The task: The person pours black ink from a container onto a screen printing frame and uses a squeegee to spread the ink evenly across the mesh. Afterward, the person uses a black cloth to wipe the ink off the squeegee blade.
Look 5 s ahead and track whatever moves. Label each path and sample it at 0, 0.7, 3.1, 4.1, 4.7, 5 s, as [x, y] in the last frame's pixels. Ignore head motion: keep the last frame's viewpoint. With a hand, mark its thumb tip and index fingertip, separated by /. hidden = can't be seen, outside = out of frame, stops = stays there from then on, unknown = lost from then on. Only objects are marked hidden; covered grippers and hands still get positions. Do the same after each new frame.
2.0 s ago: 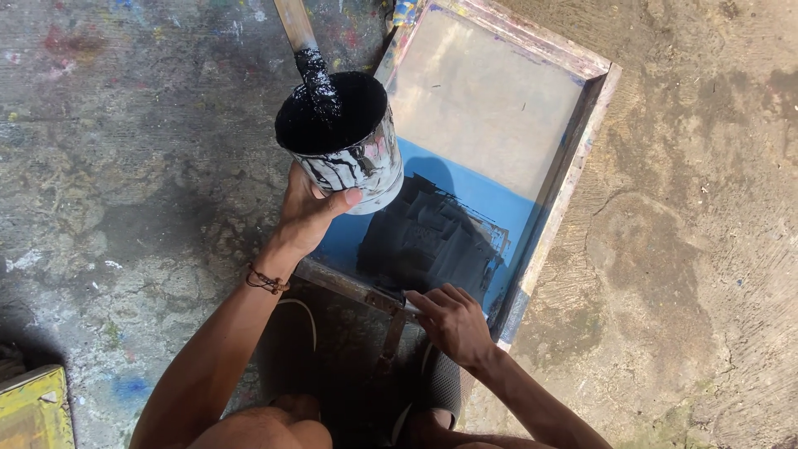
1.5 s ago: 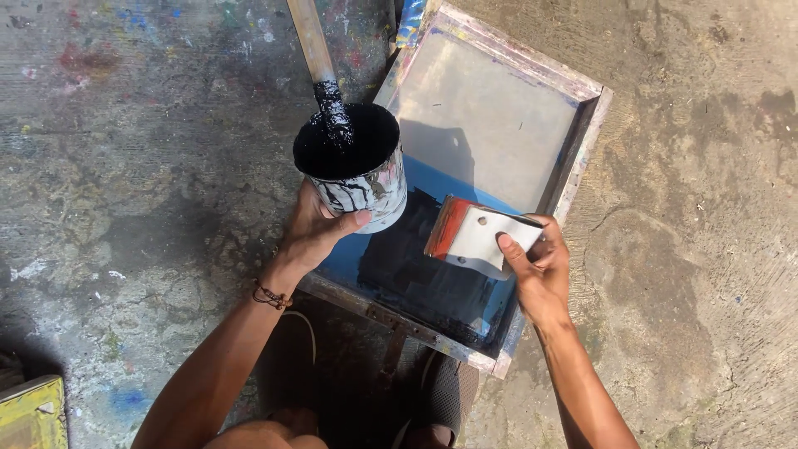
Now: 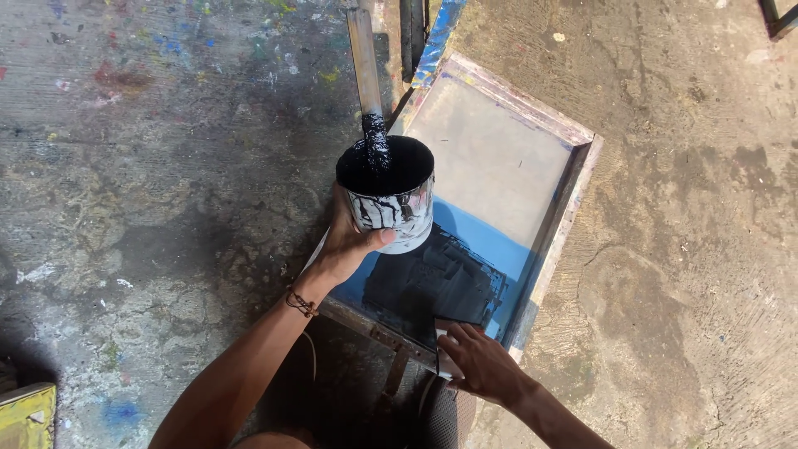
ink-stained can of black ink: [387, 195] [405, 230] [398, 274] [410, 258] [405, 249] [404, 247]
wooden stir stick: [369, 90] [434, 179] hidden [421, 233] [434, 230] [433, 216]
left hand: [392, 240]/[363, 163] [359, 224]/[383, 201] [387, 225]/[422, 230] [379, 225]/[400, 220] [372, 217]/[396, 213] [371, 212]/[398, 211]
right hand: [438, 391]/[442, 345] [479, 157]/[440, 136] [438, 245]/[450, 245] [439, 244]/[463, 245] [437, 212]/[473, 259] [423, 197]/[437, 217]

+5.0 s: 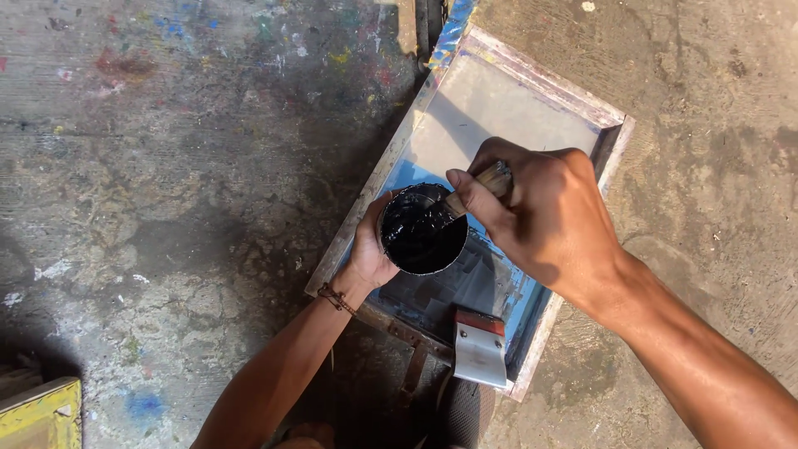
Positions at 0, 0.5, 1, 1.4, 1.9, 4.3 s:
ink-stained can of black ink: [423, 229] [297, 198] [341, 245] [287, 260] [215, 75] hidden
wooden stir stick: [464, 200] [327, 51] [354, 130] [330, 135] outside hidden
left hand: [388, 192]/[416, 191] [353, 162]/[391, 157] [366, 170]/[391, 172] [355, 172]/[383, 177] [324, 126]/[352, 125] [401, 213]/[396, 213]
right hand: [454, 179]/[467, 201] [425, 220]/[451, 106] [396, 96]/[411, 75] [376, 109]/[387, 93] [343, 174]/[412, 82] unknown

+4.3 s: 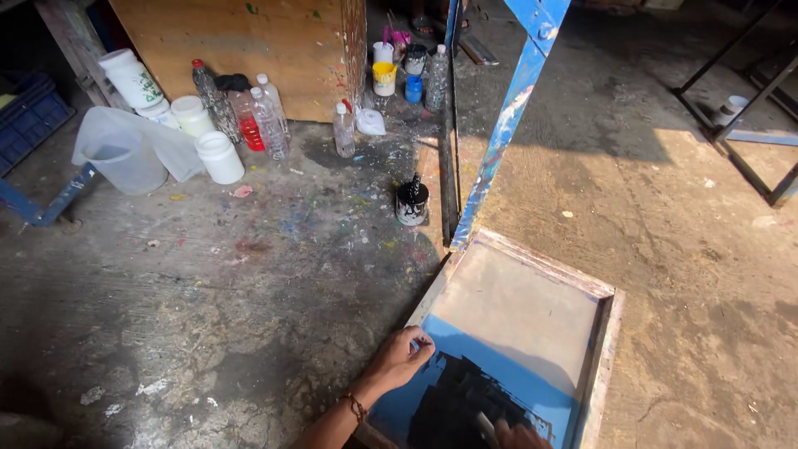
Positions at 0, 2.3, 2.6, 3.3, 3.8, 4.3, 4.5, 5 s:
metal squeegee with red blade: hidden hidden [469, 253] [397, 284] [372, 278] [371, 281] stops
black cloth: hidden hidden [478, 106] [435, 269] [393, 240] [397, 259] [393, 247] [400, 255]
left hand: [432, 345]/[429, 347] [353, 133]/[341, 118] [375, 174]/[360, 161] [377, 269]/[366, 266] [358, 272]/[350, 272] [360, 279]/[353, 278] stops

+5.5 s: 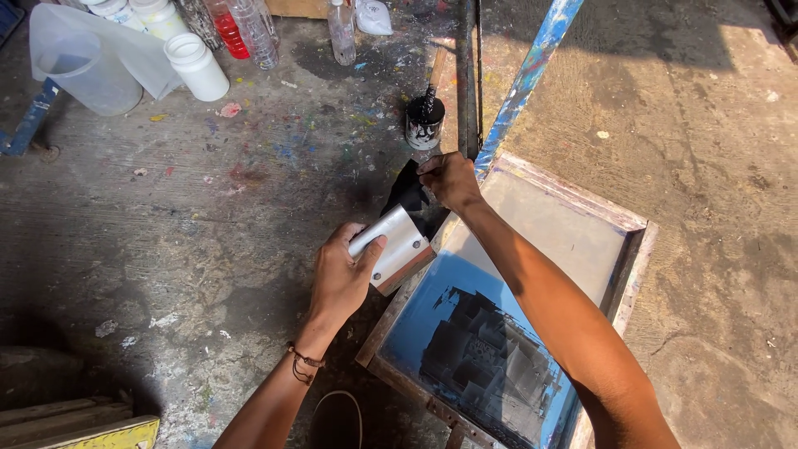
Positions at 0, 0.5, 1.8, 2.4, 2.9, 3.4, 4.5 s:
metal squeegee with red blade: [394, 249] [390, 252] [386, 246] [371, 237] [365, 237] [347, 230] [345, 244]
black cloth: [410, 193] [419, 203] [414, 190] [420, 196] [422, 193] [389, 208] [380, 249]
left hand: [387, 241]/[377, 237] [381, 238]/[373, 238] [383, 233]/[373, 232] [358, 221]/[353, 230] [346, 229]/[350, 242] [337, 245]/[338, 249] [357, 253]/[352, 245]
right hand: [417, 178]/[414, 171] [429, 165]/[430, 167] [418, 149]/[424, 173] [442, 136]/[438, 169] [436, 176]/[439, 177] [398, 227]/[406, 210] [381, 233]/[390, 240]

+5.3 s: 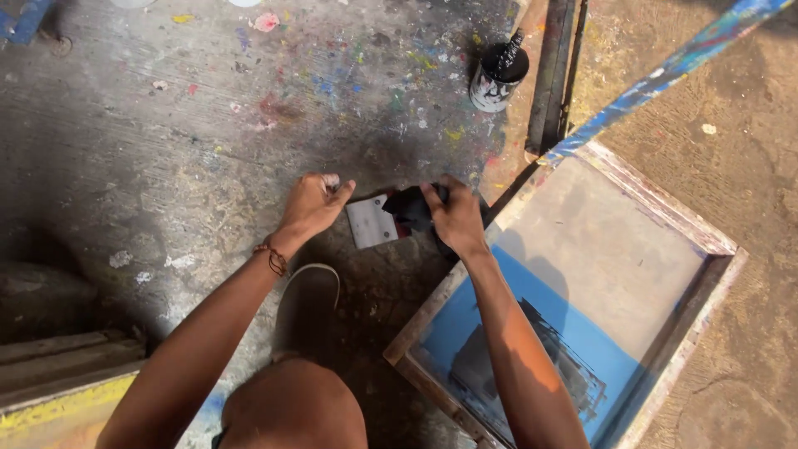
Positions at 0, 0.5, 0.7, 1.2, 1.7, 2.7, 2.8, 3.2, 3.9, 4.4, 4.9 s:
metal squeegee with red blade: [378, 221] [378, 221] [378, 221] [378, 221] [378, 221] [378, 221] [378, 221] [384, 206] [400, 228] [388, 225] [384, 204]
black cloth: [414, 206] [423, 180] [406, 153] [382, 133] [385, 133] [418, 139] [430, 147] [589, 212] [608, 210] [591, 228] [467, 165]
clear plastic water bottle: outside outside outside outside outside [354, 98] [377, 115] [456, 218] [464, 228] [443, 199] [456, 119]
left hand: [350, 186]/[338, 207] [362, 155]/[357, 162] [357, 139]/[354, 147] [356, 84]/[352, 87] outside [385, 101]/[355, 73] [385, 108]/[349, 75] [377, 220]/[368, 188] [391, 254]/[390, 207] [385, 250]/[381, 204] [391, 242]/[369, 190]
right hand: [427, 183]/[439, 203] [426, 173]/[432, 182] [416, 142]/[421, 149] [390, 129]/[397, 133] [392, 135]/[395, 132] [384, 162]/[411, 105] [393, 166]/[427, 110] [483, 243]/[487, 198] [515, 219]/[506, 211] [490, 236]/[495, 197] [440, 155]/[479, 126]

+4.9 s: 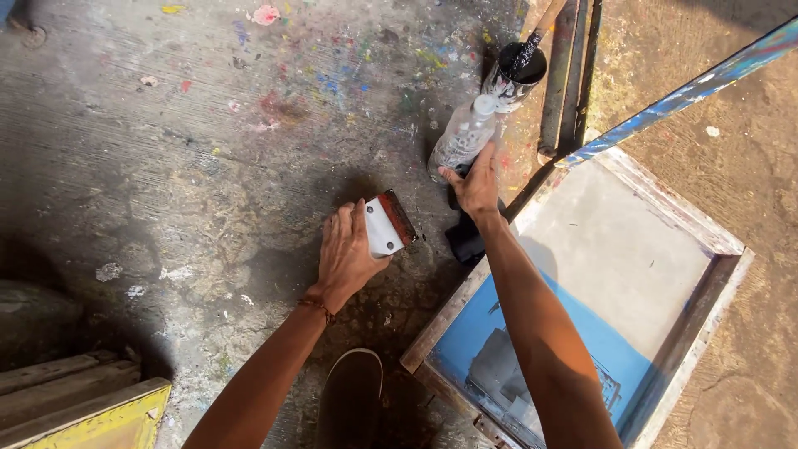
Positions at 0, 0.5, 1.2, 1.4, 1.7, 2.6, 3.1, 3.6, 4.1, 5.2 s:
metal squeegee with red blade: [387, 224] [396, 241] [417, 288] [417, 288] [417, 288] [417, 288] [404, 259] [391, 236] [390, 234] [434, 263]
black cloth: [461, 175] [471, 205] [408, 230] [422, 233] [421, 251] [396, 205] [456, 240] [483, 224] [421, 221] [428, 231]
black cloth: [466, 239] [466, 239] [459, 237] [484, 196] [489, 191] stops
left hand: [384, 255]/[360, 201] [390, 270]/[376, 220] [400, 223]/[402, 230] [397, 222]/[388, 252] [419, 230]/[408, 244] [269, 174]/[292, 186] [416, 251]/[400, 218] [390, 262]/[362, 208] [389, 261]/[356, 203] [421, 280]/[409, 215]
right hand: [433, 165]/[474, 134] [478, 186]/[469, 186] [465, 233]/[465, 212] [488, 206]/[488, 190] [431, 237]/[441, 229] [514, 218]/[500, 224] [462, 236]/[457, 236] [474, 217]/[483, 220] [424, 235]/[420, 227] [418, 236]/[432, 232]

